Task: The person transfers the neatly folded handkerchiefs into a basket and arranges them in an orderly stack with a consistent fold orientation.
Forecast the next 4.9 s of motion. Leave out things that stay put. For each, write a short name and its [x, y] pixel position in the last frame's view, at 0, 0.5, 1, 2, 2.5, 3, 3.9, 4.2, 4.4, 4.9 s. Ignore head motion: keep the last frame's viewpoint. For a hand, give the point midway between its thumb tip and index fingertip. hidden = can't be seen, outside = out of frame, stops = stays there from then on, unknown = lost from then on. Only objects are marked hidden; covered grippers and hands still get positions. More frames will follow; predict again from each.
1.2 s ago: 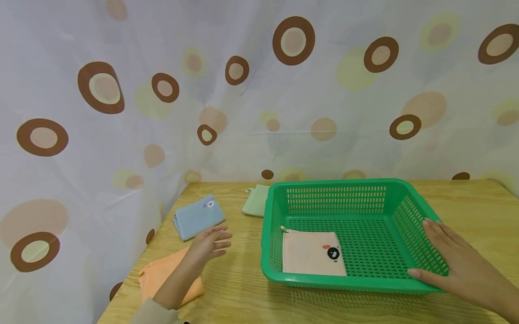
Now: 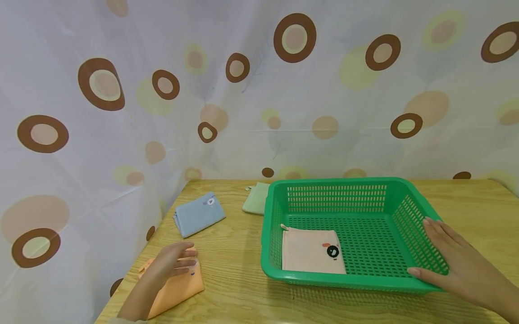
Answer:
orange folded handkerchief: [174, 286] [174, 286] [174, 286] [174, 278] [177, 277] [183, 274] [192, 271] [195, 268] stops
left hand: [201, 241] [181, 248] [165, 253] [151, 268] [153, 268] [159, 265] [166, 258] [168, 257] [170, 257] [177, 257]

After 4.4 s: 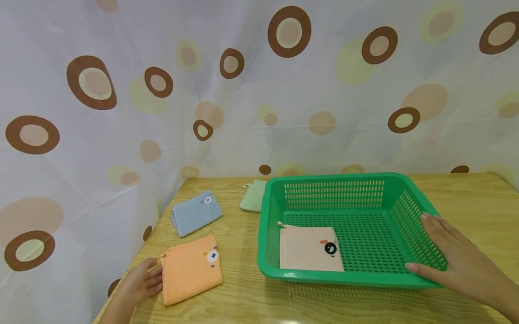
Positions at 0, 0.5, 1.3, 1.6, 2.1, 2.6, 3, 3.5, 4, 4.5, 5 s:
orange folded handkerchief: [191, 269] [192, 269] [198, 266] [198, 265] [199, 263] [199, 259] [199, 255] [196, 251] [195, 243] [196, 236] [197, 230]
left hand: [166, 257] [174, 257] [185, 258] [191, 260] [191, 254] [191, 250] [192, 244] [190, 236] [190, 229] [189, 222] [190, 216]

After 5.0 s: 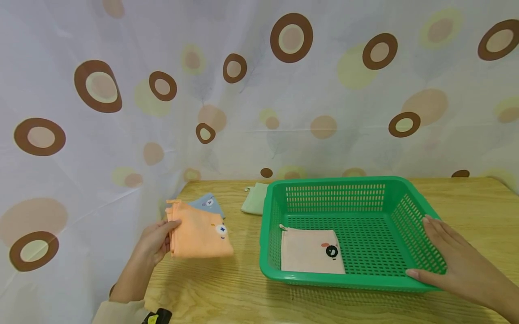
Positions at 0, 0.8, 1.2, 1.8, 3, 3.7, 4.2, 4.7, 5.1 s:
orange folded handkerchief: [200, 231] [208, 217] [216, 214] [231, 212] [266, 216] [295, 225] [307, 230] [314, 235] [316, 241]
left hand: [192, 217] [198, 205] [206, 202] [220, 199] [253, 200] [281, 206] [294, 209] [302, 213] [306, 219]

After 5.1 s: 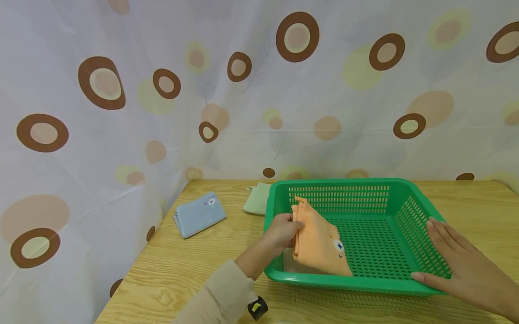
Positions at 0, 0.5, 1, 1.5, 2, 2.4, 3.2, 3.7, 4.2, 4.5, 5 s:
orange folded handkerchief: [319, 242] [317, 247] [314, 250] stops
left hand: [309, 220] [308, 226] [295, 216] [294, 208] [283, 203] [270, 199] [253, 200] [245, 202] [237, 204] [233, 205] [225, 207]

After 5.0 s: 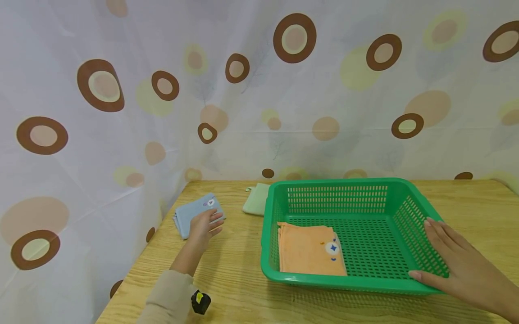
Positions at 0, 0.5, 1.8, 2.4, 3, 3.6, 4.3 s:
left hand: [224, 208] [216, 209] [189, 218] [183, 224] [185, 222] [188, 220] [196, 225]

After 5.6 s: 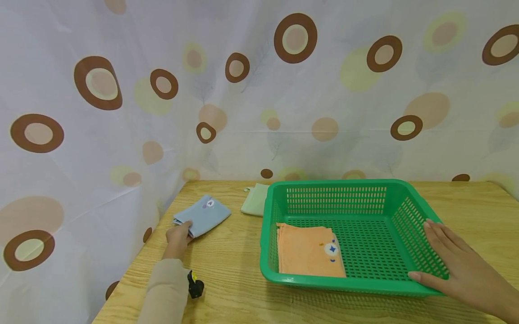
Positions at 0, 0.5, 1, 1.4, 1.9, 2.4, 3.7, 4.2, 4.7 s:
blue folded handkerchief: [203, 216] [203, 216] [203, 217] [203, 217] [206, 216] [209, 215] [219, 200] [225, 189] [234, 186]
left hand: [195, 222] [195, 223] [194, 221] [193, 219] [196, 215] [201, 210] [213, 191] [217, 180] [226, 175]

